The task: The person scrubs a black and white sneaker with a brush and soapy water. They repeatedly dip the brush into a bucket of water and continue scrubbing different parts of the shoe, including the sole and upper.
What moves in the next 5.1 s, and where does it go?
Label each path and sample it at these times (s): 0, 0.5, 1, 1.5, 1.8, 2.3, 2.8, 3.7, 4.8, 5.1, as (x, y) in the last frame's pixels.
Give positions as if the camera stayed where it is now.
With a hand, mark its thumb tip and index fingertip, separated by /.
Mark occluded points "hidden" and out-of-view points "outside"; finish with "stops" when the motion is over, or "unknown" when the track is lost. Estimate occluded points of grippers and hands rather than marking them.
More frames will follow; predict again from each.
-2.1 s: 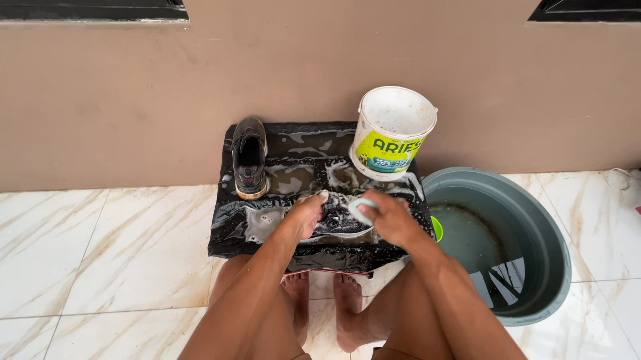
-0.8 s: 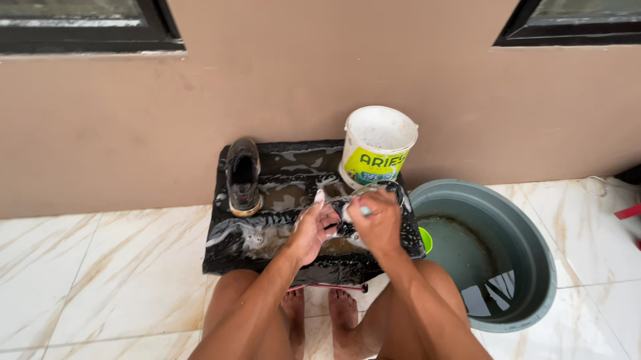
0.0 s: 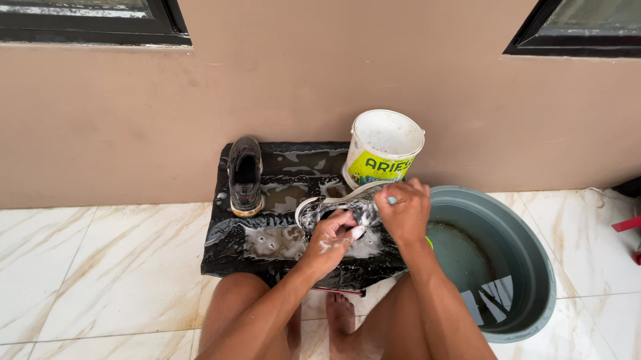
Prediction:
soapy black and white sneaker: (349, 205) (343, 203) (337, 224) (341, 237) (335, 230) (335, 226) (337, 221) (331, 219) (337, 221) (334, 215)
pale green scrub brush: (387, 201) (378, 202) (356, 211) (357, 214) (351, 224) (350, 231) (351, 226) (341, 231) (356, 221) (347, 221)
left hand: (363, 230)/(360, 224) (357, 225)/(361, 208) (351, 230)/(354, 225) (339, 229)/(337, 230) (325, 225)/(332, 227) (323, 218)/(323, 222) (325, 217)/(324, 217) (288, 193)/(320, 219) (286, 189)/(324, 216) (286, 184)/(317, 211)
right hand: (384, 190)/(387, 205) (369, 193)/(373, 206) (350, 202)/(354, 216) (353, 207)/(356, 216) (343, 215)/(348, 227) (338, 225)/(350, 242) (347, 217)/(351, 235) (341, 221)/(344, 243) (352, 210)/(360, 228) (338, 219)/(345, 232)

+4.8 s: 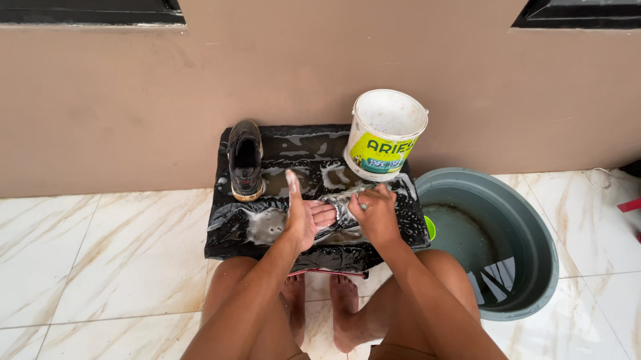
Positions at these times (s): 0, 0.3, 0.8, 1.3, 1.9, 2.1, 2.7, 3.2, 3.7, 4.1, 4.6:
soapy black and white sneaker: (339, 207) (336, 201) (339, 209) (339, 211) (338, 214) (332, 210) (334, 210) (331, 210) (327, 213) (329, 219) (333, 215)
pale green scrub brush: (358, 206) (349, 206) (354, 206) (354, 213) (353, 218) (334, 220) (353, 218) (350, 207) (340, 205) (333, 208) (338, 202)
left hand: (287, 176)/(326, 202) (287, 170)/(318, 197) (295, 170)/(325, 202) (333, 208)/(324, 198) (331, 206)/(325, 197) (327, 206)/(322, 196) (324, 202)/(322, 195) (324, 206)/(322, 194) (327, 206)/(324, 199) stops
right hand: (353, 195)/(362, 213) (340, 205)/(347, 218) (348, 204)/(356, 212) (346, 207)/(352, 215) (350, 211)/(351, 226) (330, 223)/(337, 234) (343, 212)/(347, 219) (345, 201)/(351, 210) (331, 199)/(337, 209) (327, 195)/(332, 210) (334, 196)/(337, 207)

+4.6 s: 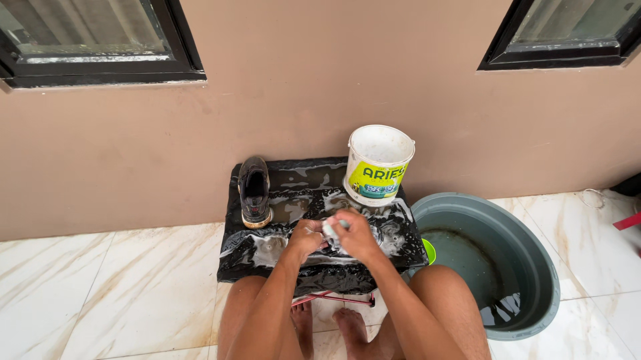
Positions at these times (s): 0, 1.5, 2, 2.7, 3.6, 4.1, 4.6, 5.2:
pale green scrub brush: (335, 226) (341, 218) (342, 221) (345, 223) (346, 221) (349, 225) (346, 243) (347, 241)
right hand: (330, 221)/(333, 231) (336, 211)/(341, 220) (338, 215)/(340, 225) (340, 221)/(341, 227) (342, 214)/(347, 226) (343, 220)/(346, 228) (337, 238)/(337, 250) (341, 231)/(342, 245)

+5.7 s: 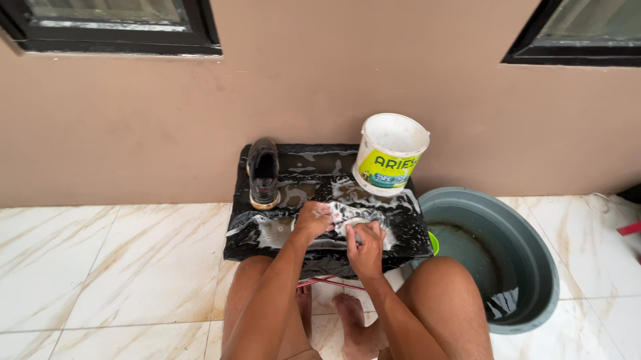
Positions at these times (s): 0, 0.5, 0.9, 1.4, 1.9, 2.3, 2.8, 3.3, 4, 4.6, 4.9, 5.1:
soapy black and white sneaker: (343, 219) (342, 219) (348, 221) (339, 220) (342, 218) (343, 222) (340, 224) (346, 203) (351, 185) (362, 190) (359, 182) (358, 187)
pale green scrub brush: (355, 232) (344, 228) (382, 219) (360, 222) (350, 243) (373, 224) (373, 224) (383, 187) (387, 179) (419, 175) (372, 205) (413, 181)
left hand: (332, 217)/(331, 208) (331, 215)/(330, 206) (331, 216)/(330, 208) (325, 215)/(323, 207) (327, 215)/(324, 206) (332, 213)/(328, 209) (319, 240)/(313, 210) (318, 201)/(309, 192) (334, 174)/(332, 175) (339, 186)/(336, 186) (324, 183)/(330, 186) (330, 183)/(334, 187)
right hand: (347, 226)/(348, 239) (332, 236)/(339, 249) (378, 212)/(377, 224) (350, 226)/(359, 237) (345, 239)/(342, 244) (379, 211)/(376, 215) (380, 215)/(380, 213) (378, 183)/(381, 176) (378, 179)/(392, 153) (411, 172)/(427, 152) (364, 207)/(372, 189) (401, 185)/(420, 162)

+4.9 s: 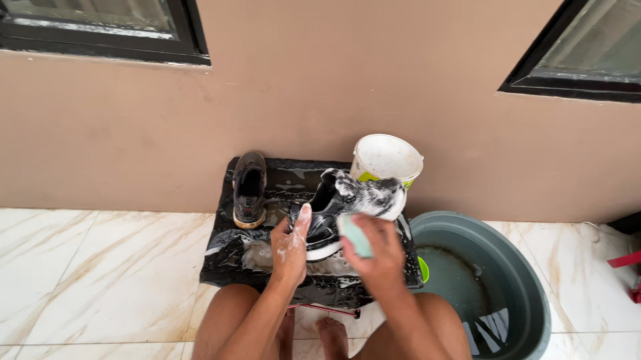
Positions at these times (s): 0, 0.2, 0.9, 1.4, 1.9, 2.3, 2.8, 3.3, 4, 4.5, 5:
soapy black and white sneaker: (344, 208) (342, 215) (334, 216) (337, 215) (343, 222) (347, 233) (346, 229) (347, 222) (361, 244) (365, 244) (357, 226)
pale green scrub brush: (355, 235) (399, 212) (366, 228) (368, 224) (372, 221) (404, 228) (385, 241) (356, 246) (397, 221) (410, 231) (350, 250)
left hand: (306, 208)/(313, 211) (311, 209)/(316, 212) (315, 218)/(311, 206) (321, 218)/(318, 208) (319, 213)/(320, 210) (317, 217)/(324, 219) (313, 217)/(320, 207) (310, 217)/(324, 215) (333, 232)/(344, 223) (331, 233)/(341, 220) (319, 224)/(331, 219)
right hand: (347, 237)/(356, 219) (387, 215)/(408, 193) (357, 234)/(355, 200) (350, 219)/(364, 209) (375, 214)/(376, 211) (409, 217)/(411, 234) (389, 226)/(392, 245) (358, 230)/(360, 249) (405, 211)/(410, 235) (424, 221)/(431, 246) (354, 241)/(355, 265)

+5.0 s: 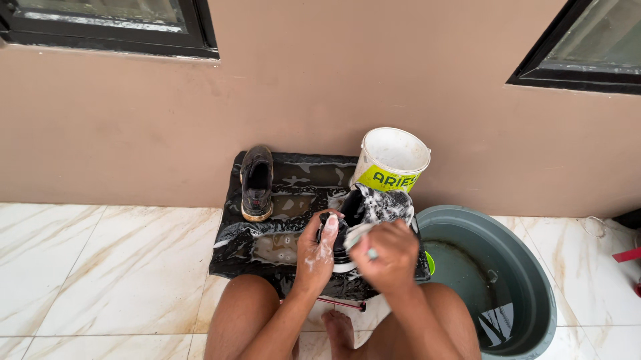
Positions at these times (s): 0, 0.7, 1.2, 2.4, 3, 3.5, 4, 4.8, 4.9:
soapy black and white sneaker: (369, 218) (357, 218) (360, 220) (346, 222) (335, 242) (334, 245) (332, 247) (331, 244) (328, 241)
pale green scrub brush: (362, 241) (383, 233) (381, 235) (390, 225) (371, 238) (366, 243) (349, 253) (355, 247) (340, 255)
left hand: (331, 216)/(342, 211) (319, 215)/(326, 207) (319, 216)/(326, 207) (326, 216)/(319, 213) (315, 232)/(315, 216) (311, 262)/(316, 220) (314, 264)/(316, 224) (310, 263)/(313, 224) (308, 260)/(311, 222)
right hand: (366, 232)/(366, 256) (389, 223)/(390, 245) (384, 222)/(383, 244) (395, 212)/(399, 229) (371, 233)/(377, 233) (356, 245)/(374, 237) (339, 261)/(357, 249) (343, 252)/(365, 239) (332, 257)/(349, 247)

